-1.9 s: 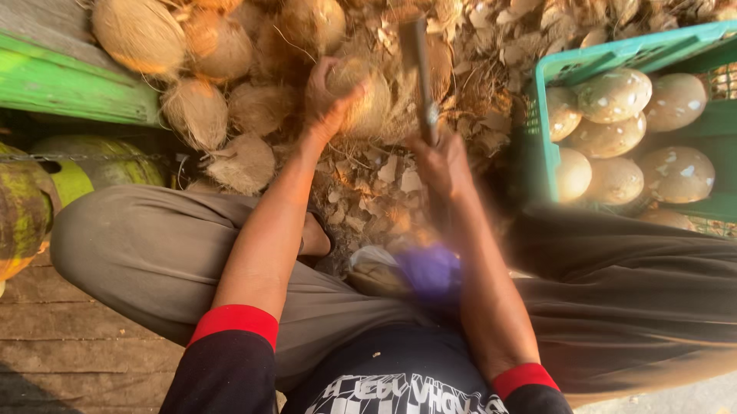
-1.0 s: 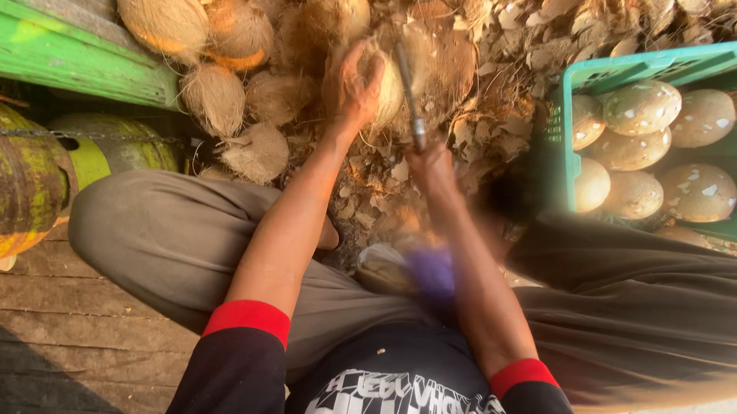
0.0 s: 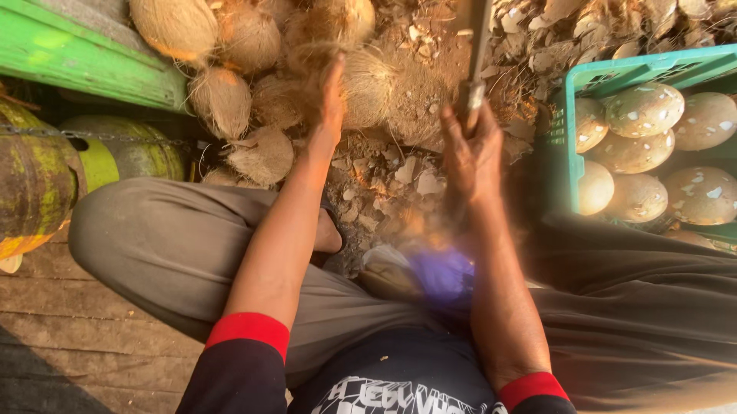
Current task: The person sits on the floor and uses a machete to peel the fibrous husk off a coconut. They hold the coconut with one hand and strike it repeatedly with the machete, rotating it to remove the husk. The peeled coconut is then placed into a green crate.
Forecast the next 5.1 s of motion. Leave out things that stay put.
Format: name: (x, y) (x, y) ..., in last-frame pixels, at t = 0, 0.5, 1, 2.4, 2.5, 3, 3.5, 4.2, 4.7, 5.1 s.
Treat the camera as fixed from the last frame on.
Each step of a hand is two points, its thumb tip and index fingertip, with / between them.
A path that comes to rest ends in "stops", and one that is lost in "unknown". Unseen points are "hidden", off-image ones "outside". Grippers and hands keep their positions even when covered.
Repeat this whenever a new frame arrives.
brown coconut: (359, 90) (364, 93) (364, 102) (382, 101) (386, 105) (384, 108) (392, 106) (378, 90) stops
machete with wooden handle: (476, 80) (496, 81) (486, 85) (439, 103) (439, 103) (439, 103) (439, 103) (439, 103) (441, 96) (514, 63)
tuft of coconut husk: hidden hidden hidden outside (621, 3) (621, 3) (621, 3) (621, 3) (621, 3) hidden
tuft of coconut husk: hidden hidden hidden (363, 47) (374, 51) (436, 39) (487, 108) hidden hidden hidden
left hand: (336, 50)/(336, 54) (351, 61)/(348, 74) (346, 64)/(337, 76) (395, 89)/(360, 64) (410, 102)/(376, 67) (413, 123)/(392, 72) (396, 70)/(386, 63) (399, 88)/(362, 50) (378, 63)/(358, 73) (355, 58)/(363, 81)
right hand: (445, 113)/(448, 120) (445, 117)/(453, 148) (477, 118)/(453, 124) (578, 16)/outside (452, 71)/(496, 17) (401, 44)/(412, 34) (443, 114)/(439, 117) unknown

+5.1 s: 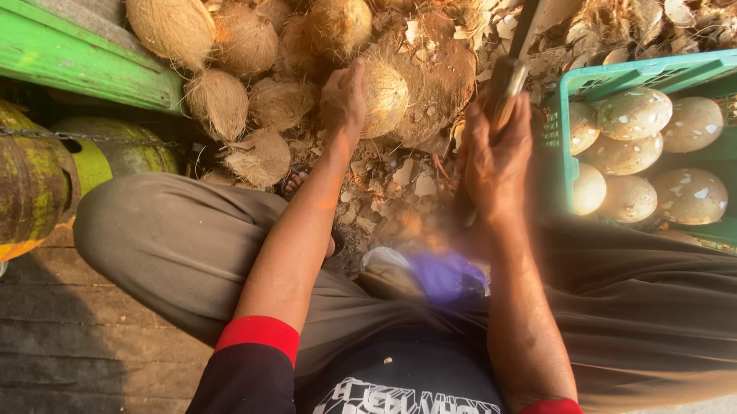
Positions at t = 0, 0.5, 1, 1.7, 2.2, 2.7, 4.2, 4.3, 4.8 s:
machete with wooden handle: (512, 67) (523, 95) (423, 125) (453, 118) (429, 138) (489, 99) (438, 122) stops
left hand: (351, 62)/(358, 85) (357, 61)/(358, 79) (357, 61)/(358, 84) (368, 66)/(367, 90) (369, 66)/(363, 89) (358, 58)/(356, 90) (360, 57)/(357, 88) (350, 61)/(354, 94) (364, 64)/(365, 90)
right hand: (470, 117)/(474, 114) (457, 138)/(459, 145) (417, 152)/(415, 160) (429, 156)/(432, 165) (410, 166)/(416, 181) (442, 140)/(451, 166) (422, 152)/(423, 158) (423, 156)/(425, 159) (421, 152)/(430, 169)

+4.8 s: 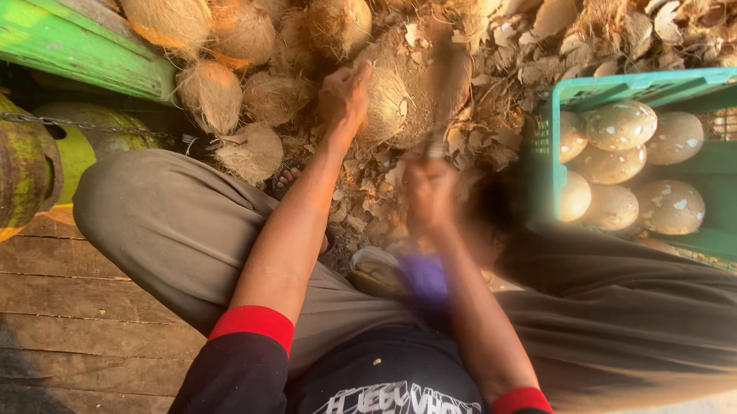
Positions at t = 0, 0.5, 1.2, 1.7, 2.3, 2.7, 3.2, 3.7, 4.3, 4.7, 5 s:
machete with wooden handle: (436, 129) (424, 133) (418, 126) (427, 140) (476, 105) (497, 107) (446, 127) (431, 137) (432, 131) (447, 132) (477, 122)
left hand: (361, 63)/(361, 89) (364, 62)/(363, 90) (371, 68)/(365, 90) (379, 84)/(364, 88) (377, 52)/(377, 74) (375, 64)/(377, 77) (374, 65)/(374, 75) (374, 71)/(372, 71) (386, 71)/(368, 80) (391, 73)/(379, 74) (380, 57)/(377, 70)
right hand: (415, 154)/(423, 172) (407, 166)/(407, 176) (406, 161)/(411, 169) (410, 164)/(409, 170) (435, 138)/(445, 143) (439, 140)/(446, 166) (424, 151)/(430, 170) (413, 158)/(421, 171) (412, 158)/(415, 165) (429, 151)/(433, 149) (436, 149)/(438, 159)

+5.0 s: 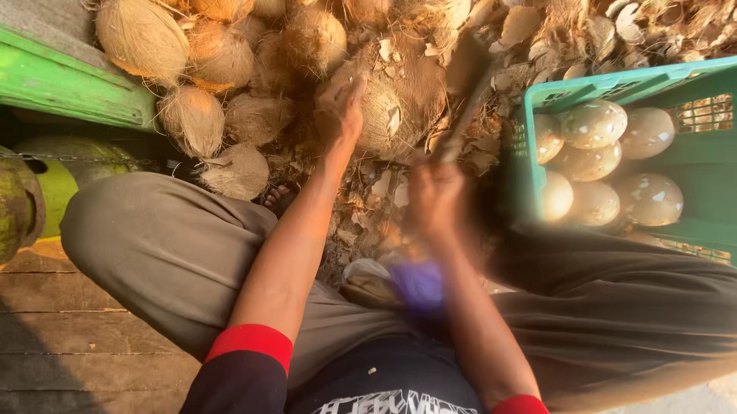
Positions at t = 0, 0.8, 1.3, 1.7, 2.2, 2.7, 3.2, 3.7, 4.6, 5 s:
machete with wooden handle: (455, 131) (421, 138) (418, 140) (424, 144) (410, 146) (413, 139) (429, 135) (464, 120) (410, 148) (417, 145)
left hand: (358, 74)/(356, 87) (365, 80)/(358, 93) (372, 89)/(356, 84) (353, 74)/(354, 89) (352, 73)/(351, 89) (357, 83)/(351, 94) (375, 95)/(353, 92) (361, 78)/(357, 100) (377, 100)/(349, 90) (378, 109)/(353, 82)
right hand: (418, 160)/(421, 169) (409, 163)/(412, 174) (407, 159)/(404, 165) (405, 170)/(411, 181) (402, 166)/(402, 176) (398, 169)/(406, 185) (411, 165)/(417, 175) (416, 161)/(430, 180) (396, 177)/(401, 180) (403, 168)/(408, 164)

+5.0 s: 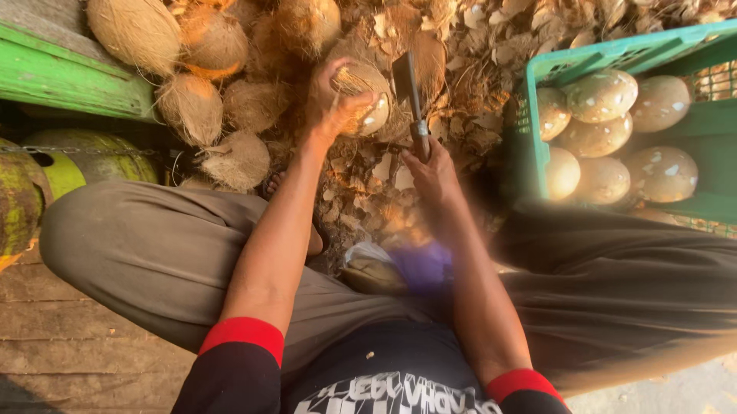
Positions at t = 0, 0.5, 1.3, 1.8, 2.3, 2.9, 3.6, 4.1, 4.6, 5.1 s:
machete with wooden handle: (418, 124) (419, 124) (402, 140) (454, 98) (407, 131) (411, 130) (467, 114) (413, 131) (416, 124) (421, 118)
left hand: (376, 88)/(351, 61) (367, 62)/(352, 64) (341, 73)/(329, 79) (353, 70)/(334, 73) (355, 71)/(337, 73) (358, 62)/(346, 65) (359, 59)/(348, 67) (357, 60)/(347, 69) (361, 79)/(325, 78) (370, 77)/(341, 66)
right hand: (404, 149)/(409, 144) (407, 150)/(409, 162) (394, 164)/(397, 174) (408, 133)/(421, 154) (401, 151)/(402, 165) (395, 156)/(401, 167) (408, 134)/(419, 158) (395, 158)/(394, 162) (401, 151)/(405, 154) (406, 150)/(407, 158)

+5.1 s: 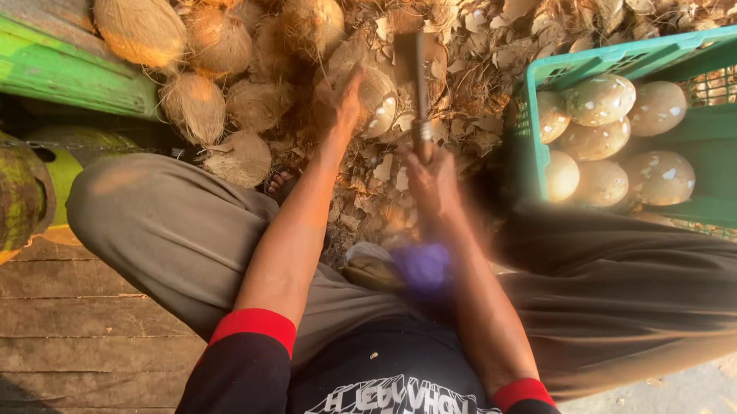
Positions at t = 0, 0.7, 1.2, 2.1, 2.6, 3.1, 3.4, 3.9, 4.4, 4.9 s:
machete with wooden handle: (423, 120) (407, 126) (429, 121) (411, 140) (411, 142) (415, 132) (449, 111) (406, 131) (415, 128) (424, 123)
left hand: (372, 79)/(343, 68) (370, 72)/(346, 69) (362, 73)/(342, 76) (354, 72)/(336, 84) (346, 78)/(341, 78) (370, 87)/(337, 73) (360, 67)/(336, 71) (361, 69)/(345, 77) (373, 80)/(342, 77) (370, 76)/(341, 72)
right hand: (407, 151)/(408, 160) (401, 141)/(407, 162) (406, 147)/(405, 153) (400, 154)/(401, 165) (396, 165)/(404, 171) (402, 155)/(411, 156) (409, 136)/(421, 155) (396, 151)/(398, 161) (405, 156)/(405, 164) (408, 151)/(413, 152)

